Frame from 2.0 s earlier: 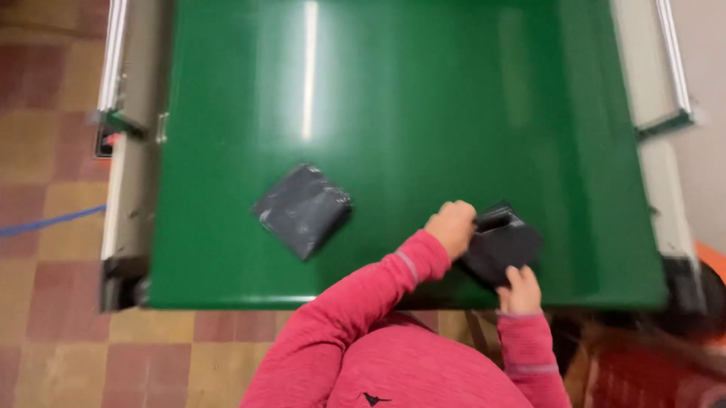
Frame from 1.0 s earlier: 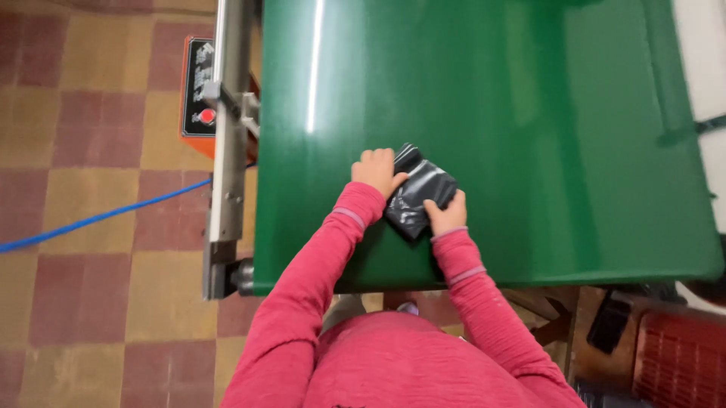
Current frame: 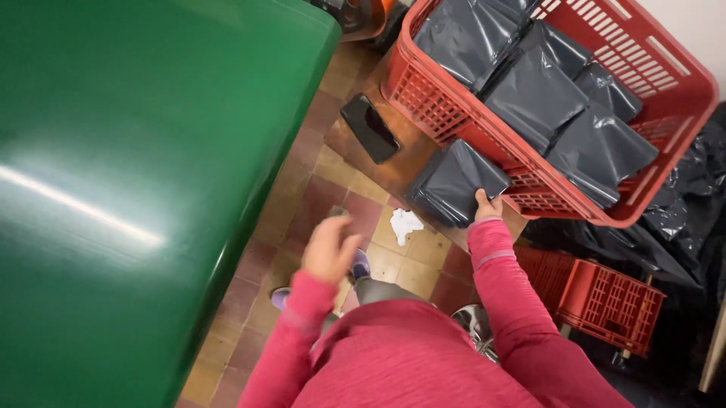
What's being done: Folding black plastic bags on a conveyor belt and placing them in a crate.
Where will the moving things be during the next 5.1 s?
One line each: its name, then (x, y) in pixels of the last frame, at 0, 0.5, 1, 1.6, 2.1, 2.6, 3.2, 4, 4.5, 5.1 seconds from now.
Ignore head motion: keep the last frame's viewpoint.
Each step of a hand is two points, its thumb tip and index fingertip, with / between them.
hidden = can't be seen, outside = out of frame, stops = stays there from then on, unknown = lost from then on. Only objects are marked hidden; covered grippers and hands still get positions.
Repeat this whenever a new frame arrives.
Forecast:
black plastic bag: (465, 181) (469, 188) (479, 194) stops
black plastic bag: hidden hidden outside outside outside outside (31, 347) (10, 404) outside (98, 351)
left hand: (357, 239)/(347, 219) (421, 196)/(425, 173) (402, 225)/(403, 213) outside outside outside outside outside outside (31, 400)/(27, 405)
right hand: (482, 189)/(488, 182) (500, 191)/(509, 187) (481, 212)/(491, 207) (217, 350)/(225, 340) (206, 363)/(215, 354) outside/(168, 405) outside (44, 373)/(13, 388) outside (148, 343)/(144, 341)

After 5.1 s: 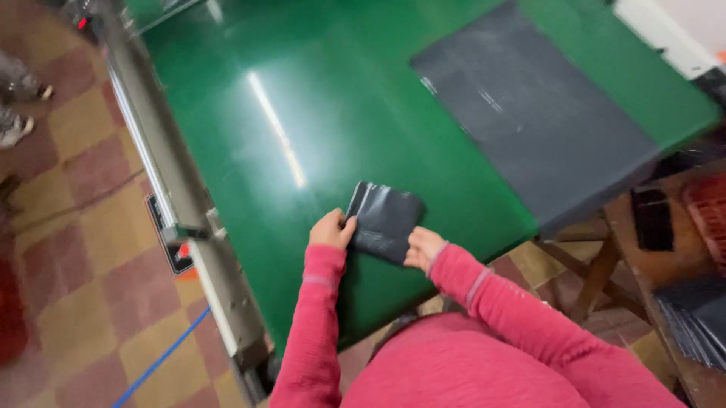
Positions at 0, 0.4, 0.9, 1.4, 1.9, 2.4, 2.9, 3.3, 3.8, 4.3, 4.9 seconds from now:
black plastic bag: (383, 222) (374, 216) (374, 216) (374, 216) (374, 216) (374, 216) (374, 216) (374, 216) (374, 216) (396, 216) (559, 195)
black plastic bag: (533, 117) (527, 112) (521, 104) (496, 114) (507, 111) (516, 108) (515, 137) (533, 139) (402, 203) (400, 205) (540, 207)
left hand: (355, 220)/(343, 223) (532, 223)/(548, 205) (553, 133)/(558, 122) (439, 86)/(429, 86) (421, 101)/(449, 100) (493, 140)/(472, 115) (495, 112)/(497, 141) (515, 110)/(500, 109) (379, 195)/(365, 197) (375, 197)/(356, 192) (577, 187)/(584, 165)
right hand: (411, 240)/(404, 238) (544, 237)/(539, 222) (617, 168)/(627, 160) (526, 51)/(535, 28) (540, 55)/(538, 45) (559, 116)/(553, 106) (528, 178)/(522, 168) (552, 160)/(555, 158) (429, 203)/(423, 185) (413, 209)/(416, 193) (575, 213)/(585, 196)

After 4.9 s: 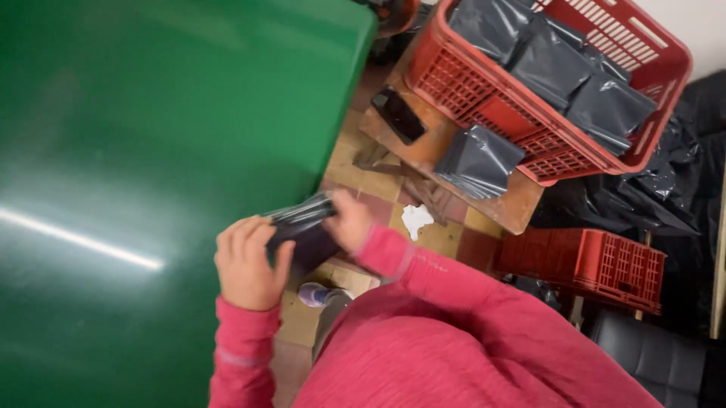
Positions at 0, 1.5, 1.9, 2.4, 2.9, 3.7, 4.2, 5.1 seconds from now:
black plastic bag: (302, 233) (483, 164) (483, 164) (483, 164) (483, 164) hidden hidden hidden
black plastic bag: hidden hidden hidden (188, 336) (207, 325) (114, 362) (64, 342) (48, 326)
right hand: (330, 219)/(327, 200) (362, 254)/(356, 243) (280, 283)/(277, 277) (249, 293)/(249, 299) (276, 297)/(268, 284) (253, 314)/(244, 322) outside outside

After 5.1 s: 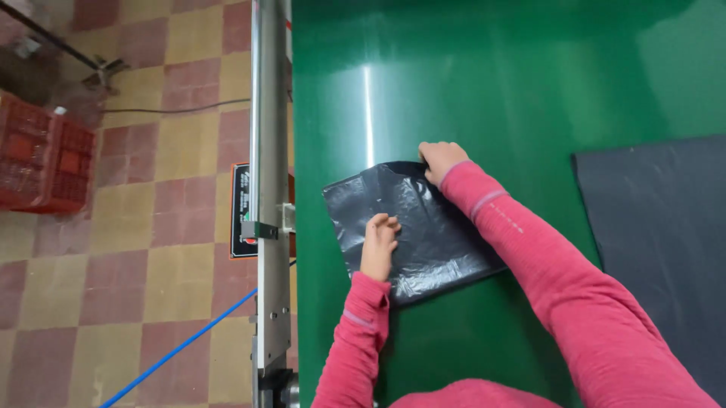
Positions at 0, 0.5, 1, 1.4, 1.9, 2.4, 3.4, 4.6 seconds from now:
black plastic bag: (411, 232) (411, 280) (442, 294) (459, 301) (466, 282) stops
black plastic bag: (664, 244) (664, 244) (664, 244) (664, 244) (644, 271) (668, 250) (679, 250) (709, 288)
left hand: (388, 228)/(381, 215) (341, 295)/(334, 267) (411, 316)/(410, 319) (436, 292)/(419, 293) outside (688, 233)/(667, 232) (596, 213)/(616, 217) (715, 278)/(699, 269)
right hand: (432, 170)/(427, 160) (474, 299)/(468, 294) (429, 349)/(421, 333) (498, 330)/(492, 339) outside/(648, 384) outside outside (722, 309)/(717, 305)

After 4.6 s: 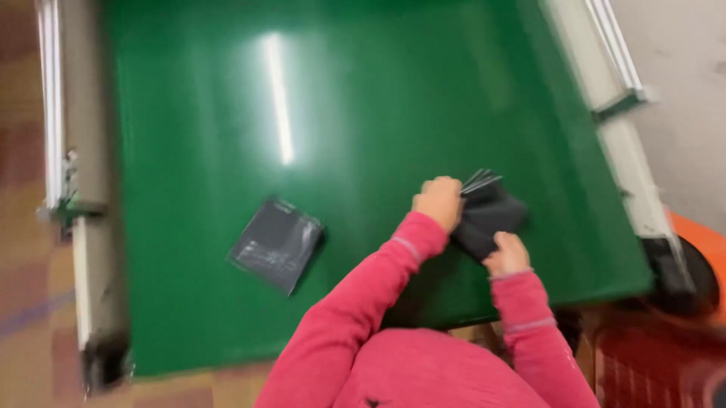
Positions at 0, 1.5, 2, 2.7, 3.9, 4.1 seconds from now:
black plastic bag: (276, 246) outside outside hidden hidden hidden
black plastic bag: (488, 215) outside outside outside stops
black plastic bag: hidden hidden hidden (184, 210) (186, 331) (169, 343)
left hand: (462, 203)/(452, 197) outside outside/(568, 393) (392, 407)/(385, 382) outside outside
right hand: (497, 232)/(496, 229) outside outside outside (306, 370)/(327, 346) (297, 388)/(298, 371)

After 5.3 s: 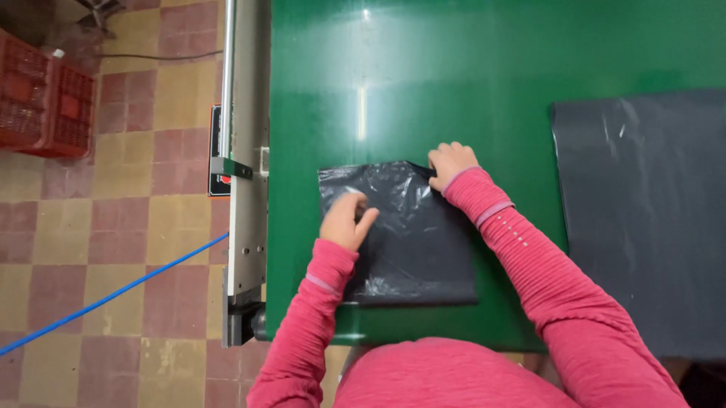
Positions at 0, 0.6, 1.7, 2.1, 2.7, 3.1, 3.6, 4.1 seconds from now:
black plastic bag: (399, 235) (385, 301) (459, 305) (502, 269) stops
black plastic bag: (649, 221) (649, 221) (649, 221) (645, 244) (612, 214) (621, 223) (642, 222) (651, 255)
left hand: (370, 208)/(362, 196) (330, 301)/(314, 272) (461, 286)/(448, 279) (631, 370)/(669, 364) (586, 169)/(570, 157) (620, 181)/(605, 161) (549, 179)/(586, 184) (606, 289)/(602, 281)
right hand: (431, 179)/(436, 167) (448, 319)/(441, 310) (503, 349)/(494, 340) (644, 347)/(643, 328) outside (688, 159)/(699, 135) outside (638, 305)/(647, 280)

